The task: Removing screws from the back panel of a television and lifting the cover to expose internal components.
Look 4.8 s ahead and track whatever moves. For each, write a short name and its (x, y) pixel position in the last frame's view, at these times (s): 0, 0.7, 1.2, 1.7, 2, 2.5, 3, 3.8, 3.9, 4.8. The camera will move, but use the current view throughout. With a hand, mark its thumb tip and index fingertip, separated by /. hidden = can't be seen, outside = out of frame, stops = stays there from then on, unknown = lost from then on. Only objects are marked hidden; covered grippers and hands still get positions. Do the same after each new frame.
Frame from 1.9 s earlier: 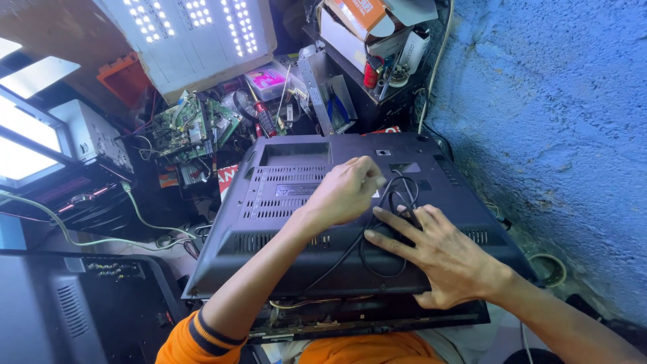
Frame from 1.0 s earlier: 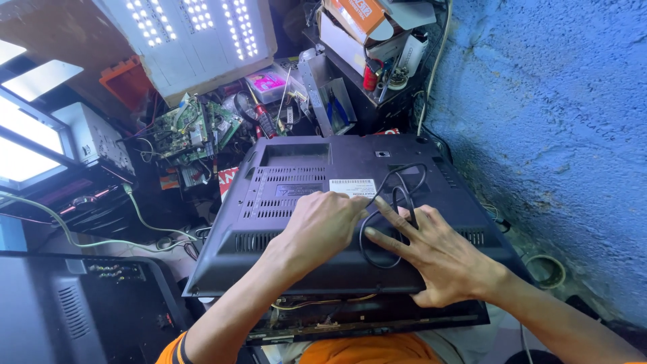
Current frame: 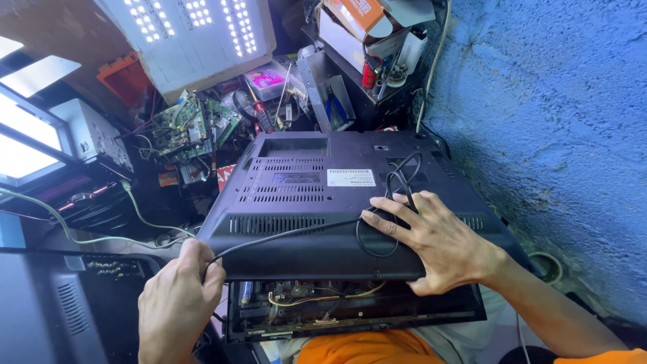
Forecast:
black TV power cord: (369, 212) (382, 198) (389, 203) (381, 202) (377, 199) (380, 195) (382, 194) (389, 192) (385, 188) (389, 193)
left hand: (212, 266)/(205, 268) (302, 171)/(329, 135) (367, 193)/(387, 182) (334, 208)/(322, 189) (292, 197)/(287, 204) (305, 185)/(291, 195) (342, 147)/(358, 136) (376, 176)/(356, 169) (377, 171)/(359, 167) (359, 287)/(372, 289)

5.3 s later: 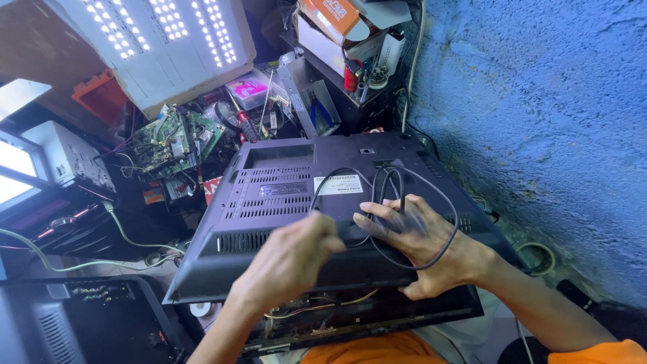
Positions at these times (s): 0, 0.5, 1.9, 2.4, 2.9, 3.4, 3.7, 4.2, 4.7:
black plastic TV back cover: (336, 212) (336, 212) (338, 200) (337, 201) (337, 190) (340, 183) (339, 183) (340, 183) (341, 172)
black TV power cord: (384, 202) (382, 193) (357, 165) (353, 163) (366, 152) (369, 132) (368, 132) (368, 133) (367, 119)
left hand: (338, 242)/(326, 239) (327, 216)/(320, 224) (344, 254)/(374, 198) (346, 259)/(372, 204) (351, 237)/(372, 186) (351, 225)/(372, 165) (347, 221)/(371, 165) (346, 222)/(371, 167) (347, 205)/(372, 148)
right hand: (402, 294)/(356, 218) (401, 292)/(359, 219) (406, 269)/(364, 192) (395, 219)/(381, 176) (430, 190)/(431, 150) (429, 288)/(426, 275) (363, 246)/(358, 239) (354, 245)/(359, 248) (341, 235)/(338, 230)

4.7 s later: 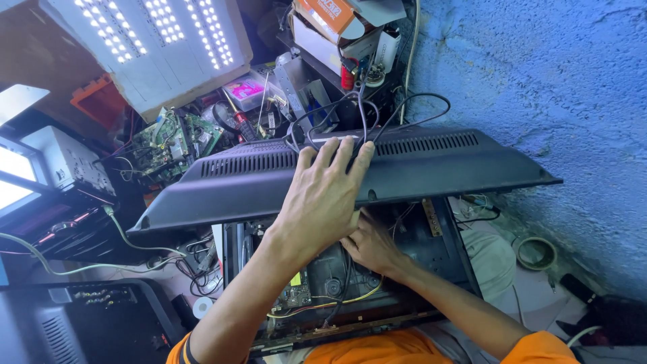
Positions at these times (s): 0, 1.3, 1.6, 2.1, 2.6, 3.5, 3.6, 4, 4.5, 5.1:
black TV power cord: (362, 116) (353, 111) (353, 112) (353, 124) (350, 123) (350, 117) (349, 116) (349, 113) stops
left hand: (345, 202)/(369, 145) (345, 200)/(369, 140) (344, 202)/(368, 141) (345, 222)/(370, 158) (346, 218)/(370, 155) (346, 212)/(367, 148) (348, 213)/(366, 148) (346, 210)/(367, 148) stops
right hand: (341, 234)/(337, 229) (360, 222)/(357, 213) (352, 191)/(357, 185) (352, 215)/(355, 203) (336, 234)/(336, 218) (319, 234)/(318, 226) (318, 234)/(317, 226) (314, 233)/(311, 228) (319, 231)/(315, 231) (335, 229)/(327, 228)

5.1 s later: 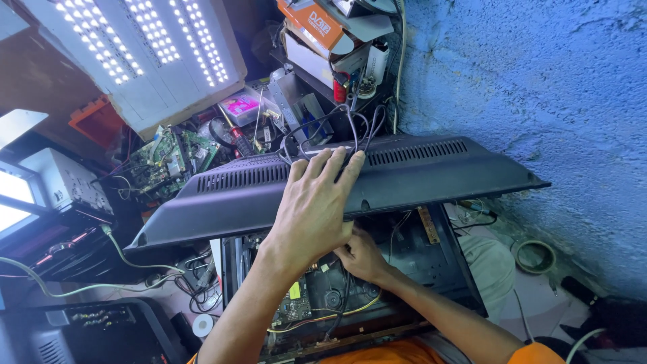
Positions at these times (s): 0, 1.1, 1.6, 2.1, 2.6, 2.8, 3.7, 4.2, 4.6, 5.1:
black plastic TV back cover: (332, 180) (326, 159) (330, 158) (355, 145) (354, 130) (350, 127) (344, 128) (342, 122) (337, 116) (337, 116)
black TV power cord: (344, 127) (338, 111) (337, 111) (354, 102) (369, 89) (378, 145) stops
left hand: (340, 220)/(359, 155) (342, 180)/(353, 132) (332, 164)/(355, 135) (361, 142)/(382, 120) (345, 131)/(367, 93) (374, 139)/(355, 85) (164, 139)/(123, 121) (190, 128)/(181, 125) (201, 131)/(193, 126) (213, 155)/(209, 153)
right hand: (334, 240)/(325, 239) (469, 150)/(471, 147) (482, 151)/(488, 152) (496, 144)/(488, 152) (497, 123)/(494, 128) (497, 121)/(491, 128) (495, 108)/(495, 138) (491, 94)/(486, 109) (486, 94)/(481, 104) (487, 115)/(473, 122)

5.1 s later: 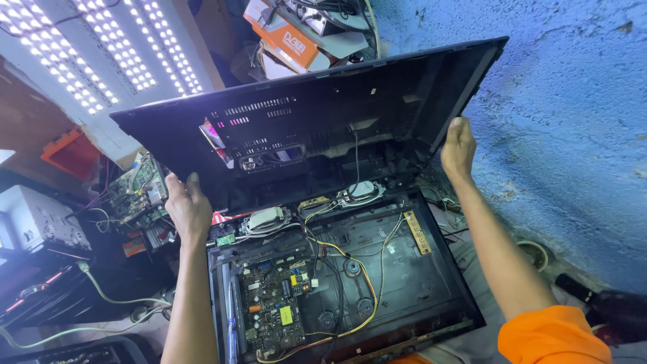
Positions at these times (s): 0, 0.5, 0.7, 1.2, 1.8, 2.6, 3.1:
left hand: (191, 178)/(187, 176) (195, 182)/(196, 184) (195, 178)/(197, 181) (199, 182)/(198, 187) (198, 201)/(193, 199) (199, 242)/(205, 244) (210, 241)/(218, 242)
right hand: (460, 121)/(447, 128) (455, 126)/(445, 138) (458, 128)/(448, 137) (455, 130)/(445, 134) (435, 151)/(450, 148) (375, 204)/(377, 202) (372, 199)/(371, 198)

